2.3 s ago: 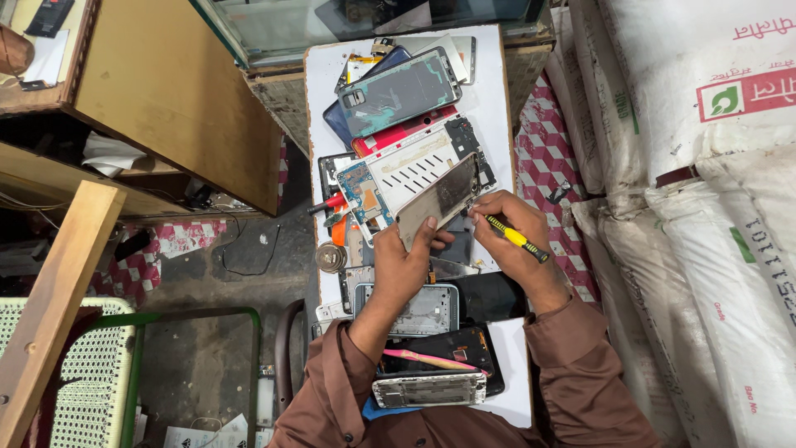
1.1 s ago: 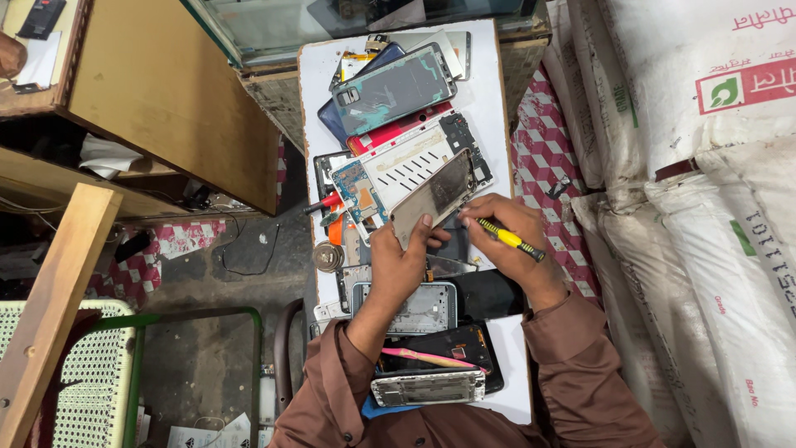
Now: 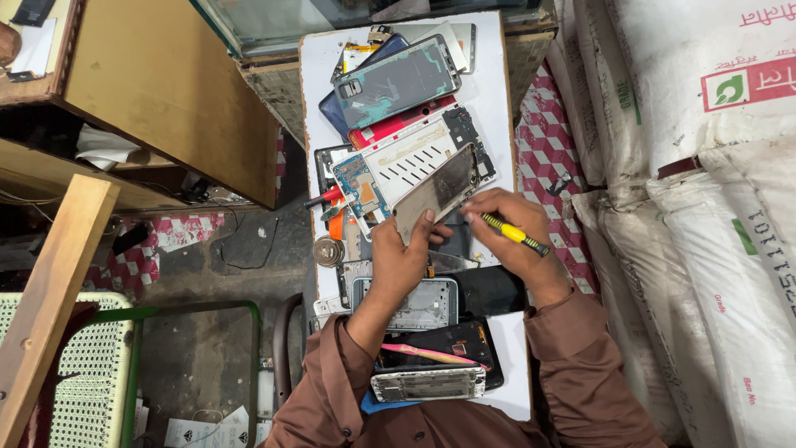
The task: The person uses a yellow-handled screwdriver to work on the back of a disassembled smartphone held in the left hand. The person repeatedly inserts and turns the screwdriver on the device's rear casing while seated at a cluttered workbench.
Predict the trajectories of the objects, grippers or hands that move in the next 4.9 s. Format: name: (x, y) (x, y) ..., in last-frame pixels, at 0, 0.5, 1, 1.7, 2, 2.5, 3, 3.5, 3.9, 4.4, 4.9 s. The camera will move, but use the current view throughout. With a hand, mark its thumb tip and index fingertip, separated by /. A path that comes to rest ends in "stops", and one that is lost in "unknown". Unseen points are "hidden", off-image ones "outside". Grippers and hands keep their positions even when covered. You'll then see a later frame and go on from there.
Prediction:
yellow and black screwdriver: (511, 231) (513, 228) (513, 228) (526, 223) (515, 230) (506, 237) (510, 234) (510, 229) (501, 234) stops
left hand: (430, 210)/(439, 213) (431, 211)/(439, 213) (429, 211)/(437, 213) (429, 213)/(436, 217) (432, 215)/(435, 210) (431, 212)/(433, 202) (431, 214)/(435, 203) (425, 212)/(428, 203) stops
right hand: (470, 216)/(472, 210) (473, 213)/(474, 206) (466, 208)/(467, 202) (481, 205)/(483, 195) (470, 209)/(472, 200) (466, 222)/(470, 210) (470, 220)/(475, 214) (466, 221)/(474, 208) stops

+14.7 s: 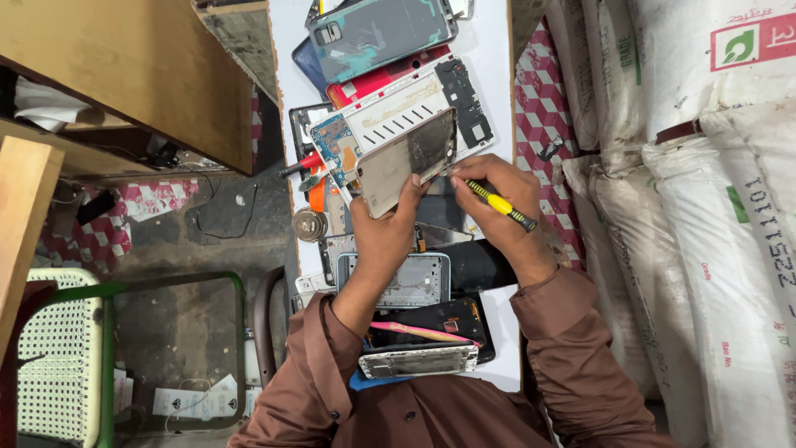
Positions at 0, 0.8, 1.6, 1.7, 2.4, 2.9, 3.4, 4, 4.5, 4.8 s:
disassembled beige smartphone: (407, 162) (409, 163) (409, 161) (415, 160) (419, 161) (417, 159) (418, 160) (411, 150) (406, 148) (425, 158)
yellow and black screwdriver: (496, 202) (501, 203) (542, 192) (561, 199) (557, 372) (539, 374) (597, 349) (603, 335) (589, 335) (596, 340)
left hand: (414, 181)/(416, 174) (416, 181)/(419, 173) (418, 180)/(420, 175) (421, 180)/(424, 175) (428, 182)/(427, 174) (429, 181)/(428, 176) (430, 181)/(429, 176) (429, 171)/(416, 160) (425, 169)/(412, 153) (435, 177)/(426, 172)
right hand: (455, 180)/(458, 173) (455, 180)/(458, 173) (495, 160)/(503, 145) (513, 171)/(520, 156) (522, 340)/(524, 327) (511, 331)/(515, 324) (553, 317)/(536, 313) (587, 304)/(541, 308) (576, 310)/(527, 317) (570, 315)/(533, 330)

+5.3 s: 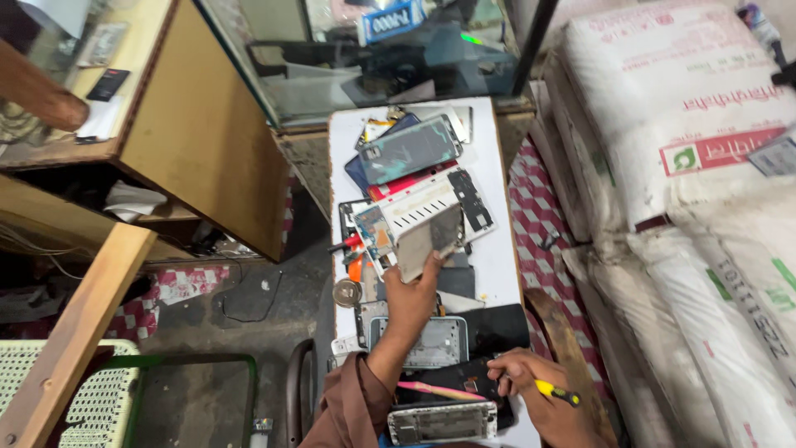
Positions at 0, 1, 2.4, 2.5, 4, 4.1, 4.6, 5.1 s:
disassembled beige smartphone: (430, 241) (411, 229) (417, 231) (416, 231) (418, 228) (418, 228) (419, 227) (430, 226)
yellow and black screwdriver: (544, 387) (529, 320) (479, 284) (480, 283) (488, 274) (487, 272) (486, 271) (494, 263)
left hand: (435, 255)/(434, 256) (413, 241)/(417, 236) (414, 240)/(423, 243) (414, 240)/(423, 243) (418, 239)/(428, 241) (417, 238)/(426, 240) (417, 238)/(425, 240) (426, 239)/(434, 241)
right hand: (512, 359)/(492, 365) (501, 284)/(503, 265) (446, 263)/(443, 250) (447, 263)/(445, 250) (458, 256)/(455, 243) (457, 252)/(456, 241) (455, 252)/(454, 241) (458, 242)/(454, 232)

